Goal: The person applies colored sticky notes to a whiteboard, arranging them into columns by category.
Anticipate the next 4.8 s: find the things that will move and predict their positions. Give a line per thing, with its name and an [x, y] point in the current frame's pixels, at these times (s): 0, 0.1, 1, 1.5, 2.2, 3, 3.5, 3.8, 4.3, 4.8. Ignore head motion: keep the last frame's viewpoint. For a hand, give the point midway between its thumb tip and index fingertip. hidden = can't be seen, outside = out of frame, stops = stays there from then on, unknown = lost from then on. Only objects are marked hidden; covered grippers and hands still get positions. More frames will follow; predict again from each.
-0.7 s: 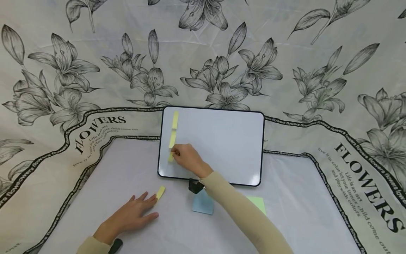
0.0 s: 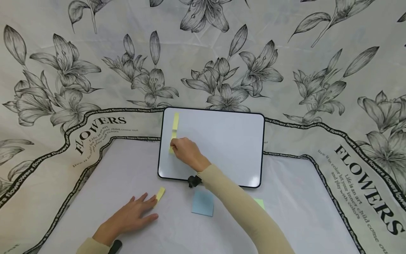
narrow yellow sticky note: [171, 150] [172, 149] [171, 150] [171, 151] [170, 156] [170, 161] stops
left hand: [164, 207] [164, 207] [164, 205] [164, 205] [164, 205] [161, 186] [173, 169] [178, 165] [181, 160] [178, 161]
right hand: [178, 146] [178, 146] [177, 148] [177, 147] [176, 155] [180, 166] [180, 174] stops

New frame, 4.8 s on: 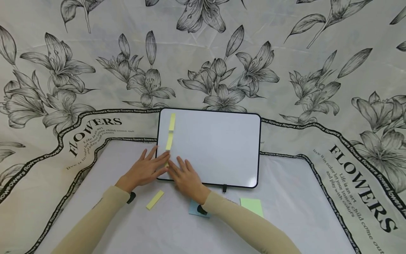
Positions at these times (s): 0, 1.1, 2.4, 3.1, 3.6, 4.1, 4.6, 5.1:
left hand: [175, 162] [175, 179] [184, 203] [180, 206] [172, 206] [169, 207] [172, 208] [180, 208]
right hand: [178, 177] [195, 184] [224, 203] [214, 206] [208, 206] stops

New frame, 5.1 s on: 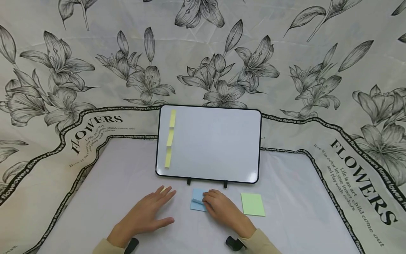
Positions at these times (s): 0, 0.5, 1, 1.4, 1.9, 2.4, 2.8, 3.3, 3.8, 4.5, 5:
blue square sticky note: [200, 198] [201, 196] [201, 195] [202, 193] [202, 193] [203, 190] [203, 189] [203, 183] [209, 147] [208, 118] [208, 111]
left hand: [181, 204] [190, 210] [200, 215] [204, 216] [205, 217] stops
right hand: [210, 201] [212, 199] [212, 194] [210, 190] [212, 189] [213, 186] [213, 184] [213, 176] [220, 145] [220, 117] [220, 110]

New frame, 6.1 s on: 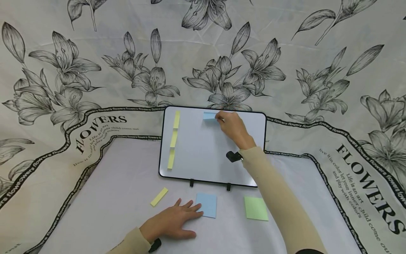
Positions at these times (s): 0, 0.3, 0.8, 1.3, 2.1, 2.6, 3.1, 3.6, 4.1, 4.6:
left hand: [207, 223] [207, 223] [207, 223] [209, 204] [225, 133] [234, 126] [230, 124] [222, 122] [215, 122] unknown
right hand: [223, 119] [222, 124] [221, 130] [220, 136] [217, 143] stops

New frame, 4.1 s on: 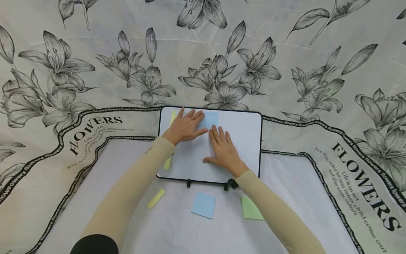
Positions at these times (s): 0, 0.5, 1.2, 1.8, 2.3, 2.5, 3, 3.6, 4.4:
right hand: [213, 146] [213, 146] [222, 154] [225, 178] [225, 199] [224, 202] [217, 208] [211, 211] [212, 209]

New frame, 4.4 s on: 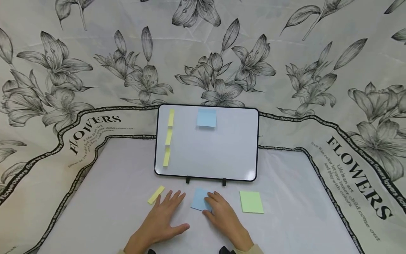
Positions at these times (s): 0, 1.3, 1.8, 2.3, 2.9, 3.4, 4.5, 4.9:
blue square sticky note: [201, 200] [204, 190] [204, 188] [204, 187] [206, 184] [209, 171] [207, 130] [205, 128]
left hand: [194, 207] [207, 214] [209, 216] unknown
right hand: [210, 204] [215, 188] [215, 184] [216, 181] [217, 177] [221, 167] [218, 133] [216, 128]

